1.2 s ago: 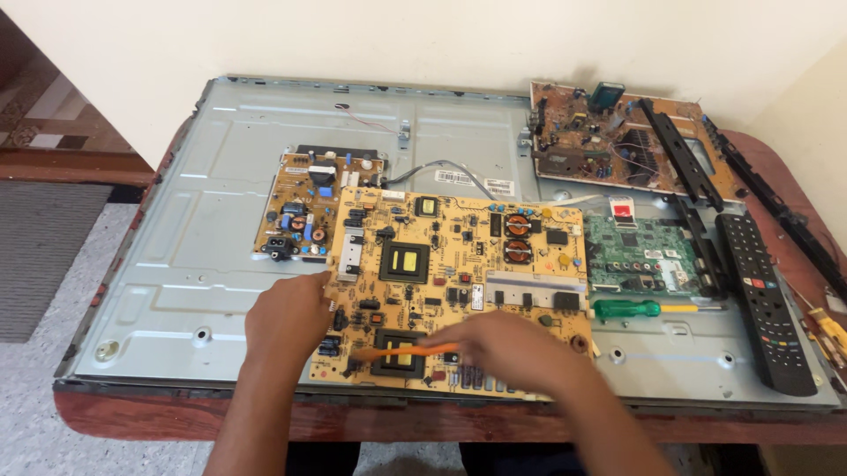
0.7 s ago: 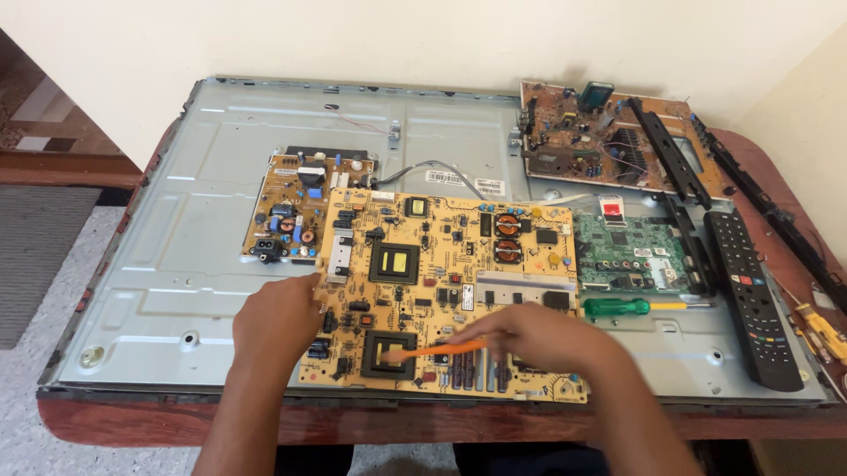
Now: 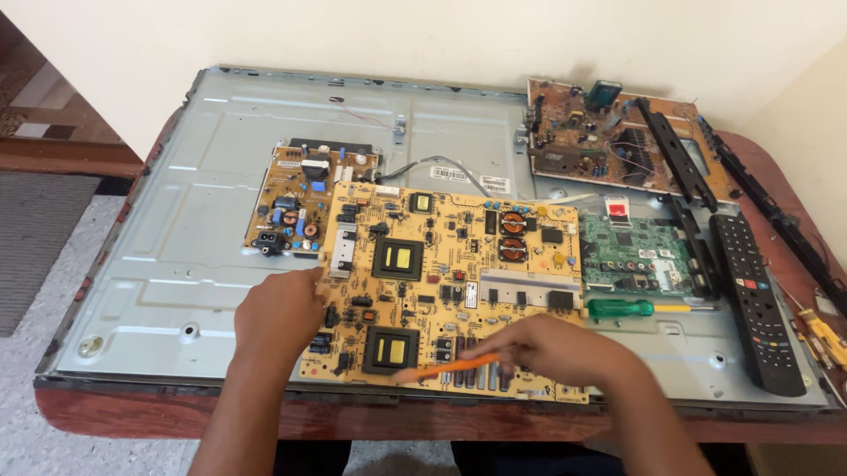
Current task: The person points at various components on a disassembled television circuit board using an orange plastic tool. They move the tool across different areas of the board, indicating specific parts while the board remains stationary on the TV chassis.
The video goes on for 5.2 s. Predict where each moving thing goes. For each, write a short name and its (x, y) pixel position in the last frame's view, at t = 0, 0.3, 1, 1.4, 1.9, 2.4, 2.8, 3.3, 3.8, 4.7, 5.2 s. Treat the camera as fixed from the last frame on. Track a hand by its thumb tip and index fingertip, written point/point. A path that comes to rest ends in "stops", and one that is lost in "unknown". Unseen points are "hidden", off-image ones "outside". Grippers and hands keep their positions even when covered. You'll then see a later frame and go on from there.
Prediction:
orange plastic toothbrush: (453, 366) (460, 362) (432, 365) (451, 361) (451, 336) (464, 332) (477, 328) (450, 315) (465, 304) (441, 303) (464, 316)
right hand: (497, 364)/(462, 359) (500, 354)/(464, 351) (479, 366)/(441, 353) (494, 359)/(457, 350) (509, 345)/(462, 328) (521, 341)/(478, 325) (526, 338)/(483, 319) (506, 329)/(460, 311) (509, 318)/(463, 301) (490, 318)/(452, 300) (522, 331)/(480, 315)

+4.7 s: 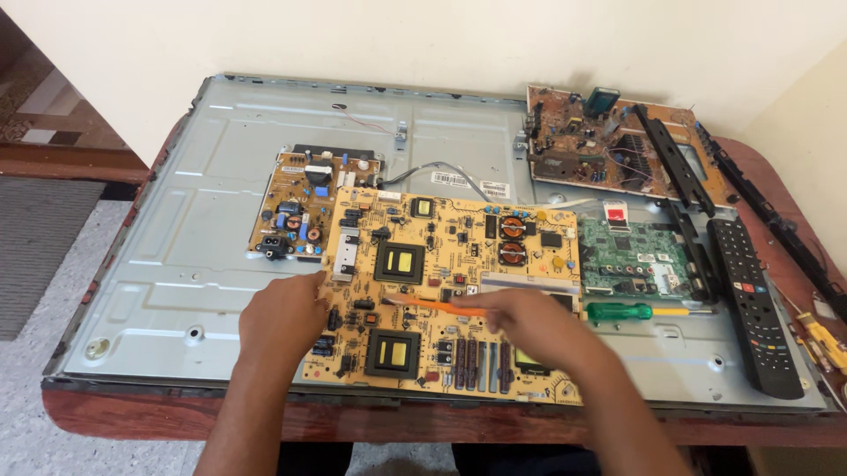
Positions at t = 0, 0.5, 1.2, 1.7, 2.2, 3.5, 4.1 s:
orange plastic toothbrush: (443, 307) (466, 320) (479, 348) (473, 307) (482, 307) (515, 335) (513, 349)
right hand: (492, 322)/(454, 304) (524, 335)/(481, 319) (535, 350)/(491, 341) (536, 327)/(487, 306) (542, 327)/(494, 312) (568, 349)/(519, 328) (565, 351)/(520, 339)

